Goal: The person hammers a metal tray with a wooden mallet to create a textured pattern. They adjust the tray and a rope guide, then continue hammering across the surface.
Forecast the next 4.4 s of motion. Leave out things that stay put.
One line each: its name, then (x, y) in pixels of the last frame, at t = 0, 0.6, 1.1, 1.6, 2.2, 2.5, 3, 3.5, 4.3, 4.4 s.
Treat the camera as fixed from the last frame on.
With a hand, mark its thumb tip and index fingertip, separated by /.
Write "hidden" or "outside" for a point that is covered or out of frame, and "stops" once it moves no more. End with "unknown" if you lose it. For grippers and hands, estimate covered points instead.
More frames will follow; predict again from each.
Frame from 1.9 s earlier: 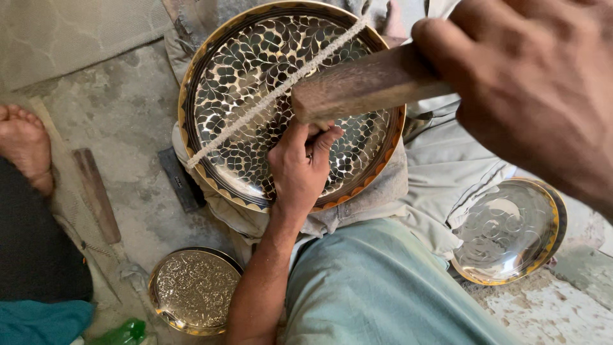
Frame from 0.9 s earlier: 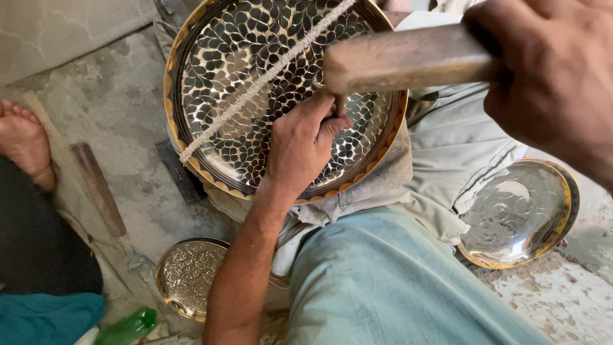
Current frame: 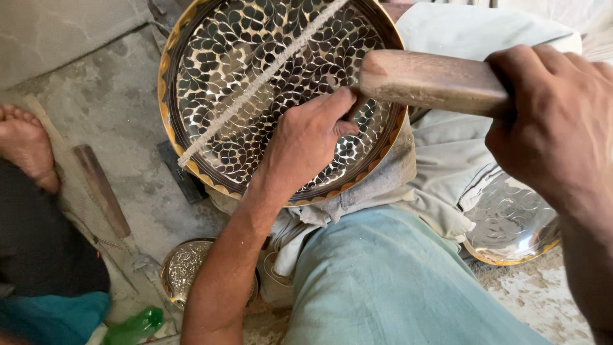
wooden mallet stick: (469, 86) (530, 97) (535, 99) (444, 87) (429, 66) (451, 71) (414, 108) (421, 95) (446, 124) (448, 107)
small metal chisel: (355, 105) (374, 110) (241, 157) (315, 143) (325, 135) (325, 137) (325, 138) (329, 137) (333, 145) (348, 141)
left hand: (356, 120)/(358, 99) (352, 120)/(368, 107) (270, 160)/(252, 148) (326, 153)/(316, 135) (337, 152)/(328, 132) (335, 154)/(325, 134) (336, 155)/(326, 129) (337, 155)/(329, 131) (339, 155)/(339, 135) (339, 153)/(346, 135)
right hand: (499, 102)/(498, 65) (474, 147)/(493, 115) (494, 150)/(530, 123) (473, 127)/(474, 66) (455, 112)/(432, 56) (447, 119)/(441, 58) (461, 122)/(435, 69) (457, 114)/(429, 70) (469, 139)/(454, 95) (470, 145)/(461, 99)

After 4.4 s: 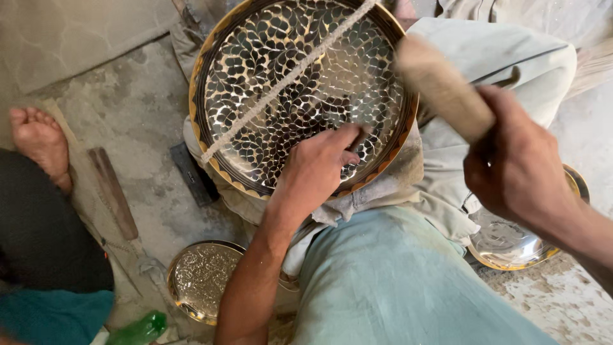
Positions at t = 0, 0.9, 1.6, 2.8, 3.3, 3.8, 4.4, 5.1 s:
wooden mallet stick: (458, 103) (438, 72) (456, 67) (439, 119) (450, 112) (445, 78) (418, 59) (401, 69)
small metal chisel: (360, 138) (336, 130) (338, 130) (337, 135) (333, 132) (319, 139) stops
left hand: (351, 150)/(358, 132) (346, 144)/(340, 124) (346, 143)/(339, 122) (345, 147)/(339, 127) (342, 144)/(334, 128) (338, 146)/(322, 130) (338, 146)/(322, 140) (337, 149)/(321, 133)
right hand: (480, 140)/(470, 95) (464, 114)/(461, 52) (476, 109)/(464, 56) (473, 129)/(459, 84) (487, 115)/(474, 80) (489, 99)/(475, 61) (441, 90)/(409, 38) (446, 87)/(407, 47)

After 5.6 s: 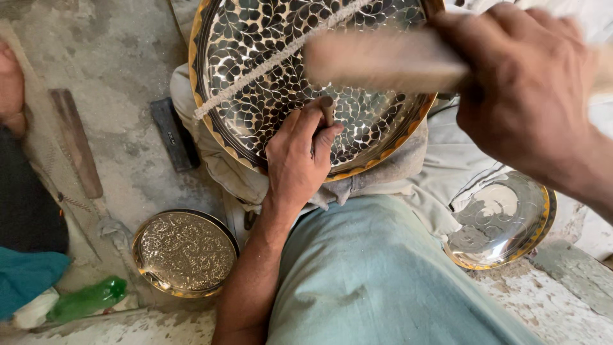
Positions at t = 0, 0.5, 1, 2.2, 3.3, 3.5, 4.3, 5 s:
wooden mallet stick: (426, 61) (422, 77) (411, 81) (402, 67) (398, 78) (399, 68) (396, 45) (482, 72)
small metal chisel: (329, 111) (330, 119) (327, 121) (310, 114) (311, 119) (312, 120) (303, 119) (330, 104)
left hand: (341, 124)/(328, 102) (341, 127)/(330, 110) (340, 129)/(323, 115) (329, 121)/(315, 113) (325, 126)/(311, 114) (325, 125)/(311, 119) (323, 126)/(308, 118) (335, 118)/(334, 89)
right hand: (469, 78)/(443, 25) (474, 76)/(442, 38) (453, 68)/(435, 40) (473, 78)/outside (477, 71)/(422, 25) (480, 85)/(425, 23) (472, 77)/(417, 28) (492, 98)/(515, 66)

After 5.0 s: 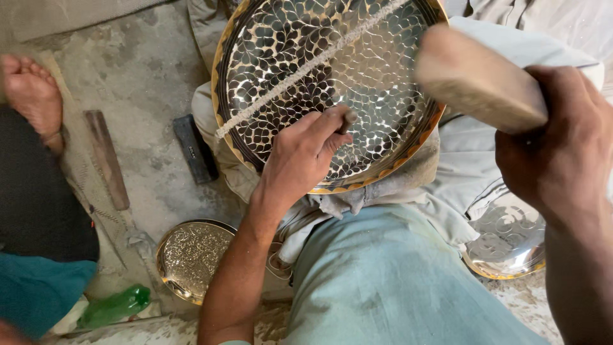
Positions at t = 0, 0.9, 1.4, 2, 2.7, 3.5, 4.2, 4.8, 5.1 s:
wooden mallet stick: (493, 88) (511, 69) (451, 107) (519, 73) (429, 55) (394, 67) (407, 73) (408, 78) (381, 82)
small metal chisel: (346, 122) (347, 113) (342, 120) (348, 119) (313, 127) (316, 123) (314, 125) (313, 127) (308, 137)
left hand: (351, 135)/(349, 108) (349, 132)/(349, 105) (347, 132)/(351, 104) (348, 134)/(349, 107) (332, 133)/(317, 122) (332, 129)/(316, 119) (331, 125)/(319, 112) (328, 128)/(313, 123) (324, 134)/(308, 132)
right hand: (505, 112)/(526, 82) (473, 115)/(480, 73) (481, 122)/(480, 85) (479, 114)/(486, 84) (459, 72)/(414, 18) (465, 83)/(412, 30) (471, 81)/(419, 23) (484, 78)/(428, 33) (472, 73)/(400, 36)

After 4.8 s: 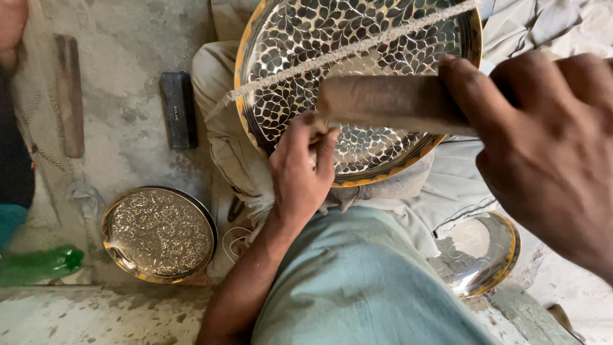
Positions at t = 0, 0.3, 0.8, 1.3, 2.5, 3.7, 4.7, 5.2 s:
wooden mallet stick: (431, 103) (408, 101) (393, 104) (389, 103) (380, 102) (466, 163) (455, 163) (474, 167)
small metal chisel: (321, 127) (313, 134) hidden hidden (305, 142) (350, 125) (366, 132) (369, 135)
left hand: (336, 131)/(321, 122) (329, 135)/(313, 130) (330, 134)/(309, 119) (327, 135)/(312, 126) (322, 134)/(306, 125) (353, 147)/(361, 112) (355, 147)/(371, 127) (358, 152)/(370, 129)
right hand: (497, 122)/(465, 67) (491, 114)/(444, 63) (451, 111)/(416, 55) (464, 116)/(423, 64) (452, 95)/(413, 56) (451, 200)/(486, 169) (457, 193)/(481, 157) (444, 195)/(469, 170)

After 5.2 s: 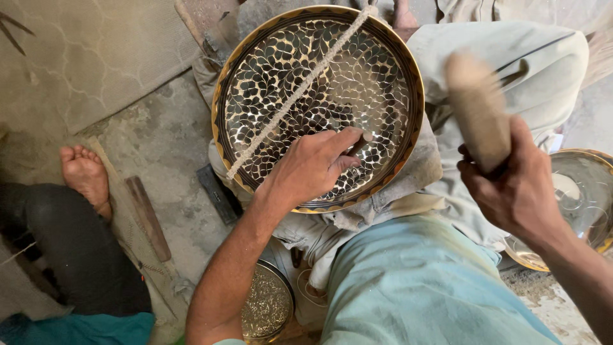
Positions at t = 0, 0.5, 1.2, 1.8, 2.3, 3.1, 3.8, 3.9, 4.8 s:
wooden mallet stick: (482, 123) (458, 162) (458, 170) (485, 150) (458, 124) (442, 85) (433, 120) (452, 80) (450, 117)
small metal chisel: (360, 144) (357, 150) (366, 151) (383, 149) (340, 152) (336, 153) (338, 156) (339, 153) (343, 153)
left hand: (359, 162)/(358, 138) (353, 162)/(360, 140) (361, 163)/(372, 137) (365, 155)/(383, 140) (354, 167)/(343, 141) (347, 164)/(339, 144) (349, 166)/(341, 145) (349, 166)/(341, 145) (351, 165)/(345, 141)
right hand: (467, 163)/(477, 127) (469, 174)/(471, 136) (471, 186)/(472, 147) (485, 186)/(503, 149) (490, 142)/(483, 106) (452, 128)/(446, 89) (452, 125)/(445, 88) (453, 125)/(453, 85) (484, 141)/(461, 103)

